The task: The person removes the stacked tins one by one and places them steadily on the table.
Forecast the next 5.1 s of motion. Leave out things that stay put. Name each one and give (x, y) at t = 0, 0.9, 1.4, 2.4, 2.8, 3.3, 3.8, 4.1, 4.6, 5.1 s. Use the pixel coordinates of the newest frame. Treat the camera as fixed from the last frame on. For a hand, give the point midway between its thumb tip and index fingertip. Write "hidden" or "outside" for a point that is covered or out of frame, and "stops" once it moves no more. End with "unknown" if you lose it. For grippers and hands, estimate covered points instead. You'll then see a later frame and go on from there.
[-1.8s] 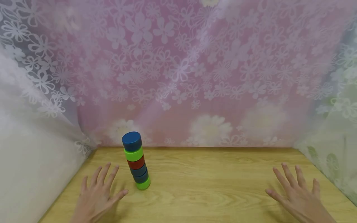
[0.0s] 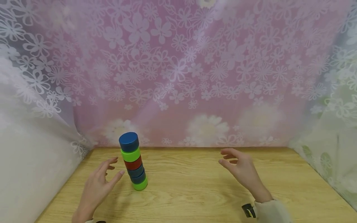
left hand: (126, 163) (130, 158) (130, 156) (134, 155) stops
right hand: (223, 155) (202, 147) (192, 145) (166, 145) (160, 144) (151, 141) (140, 140) (136, 140) (133, 141) (138, 140)

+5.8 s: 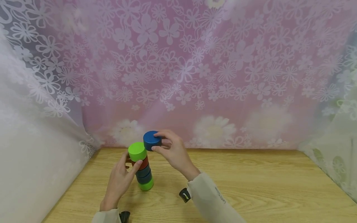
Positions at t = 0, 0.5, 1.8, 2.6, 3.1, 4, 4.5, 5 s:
round blue tin: (152, 141) (158, 145) (173, 152) (179, 158) (183, 162) (185, 171) (185, 176) (184, 176)
right hand: (156, 141) (162, 146) (177, 153) (182, 160) (186, 163) (187, 172) (187, 176) (188, 178)

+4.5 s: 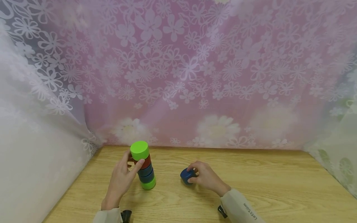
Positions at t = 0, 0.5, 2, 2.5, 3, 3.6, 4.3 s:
left hand: (145, 153) (144, 154) (148, 158) stops
right hand: (190, 176) (191, 178) (180, 153) (174, 150) (164, 150) (155, 151) (146, 149)

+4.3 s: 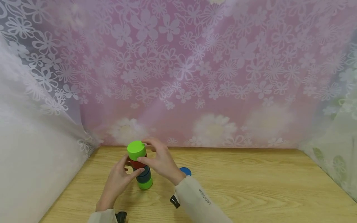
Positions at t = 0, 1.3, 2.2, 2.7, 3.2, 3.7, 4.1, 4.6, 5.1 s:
round green tin: (137, 150) (142, 148) (155, 152) (161, 153) (168, 155) (175, 157) (180, 158) (186, 159) (189, 162)
right hand: (143, 149) (146, 149) (159, 154) (165, 155) (171, 157) (179, 158) (183, 160) (189, 162) (193, 164)

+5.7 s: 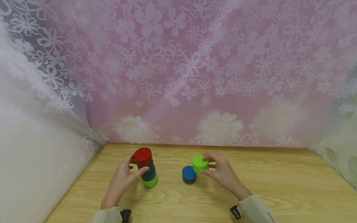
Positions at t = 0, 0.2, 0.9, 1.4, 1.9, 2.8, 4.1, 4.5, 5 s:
round green tin: (200, 164) (201, 166) (206, 172) (206, 177) stops
left hand: (149, 159) (149, 160) (150, 159) (149, 159) (149, 158) (151, 161) (152, 168) stops
right hand: (204, 166) (204, 167) (209, 173) (210, 179) (209, 179) (194, 157) (167, 154) (162, 155) (156, 156)

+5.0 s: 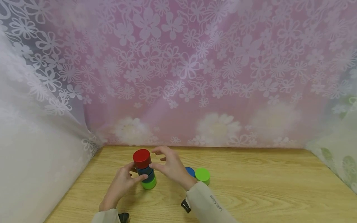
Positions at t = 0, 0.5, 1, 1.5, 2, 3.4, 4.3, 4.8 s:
round red tin: (142, 159) (142, 159) (142, 159) (142, 158) (143, 157) (159, 158) (170, 160) (178, 159)
right hand: (154, 157) (150, 158) (148, 157) (146, 159) (146, 158) (162, 159) (173, 161) (180, 160)

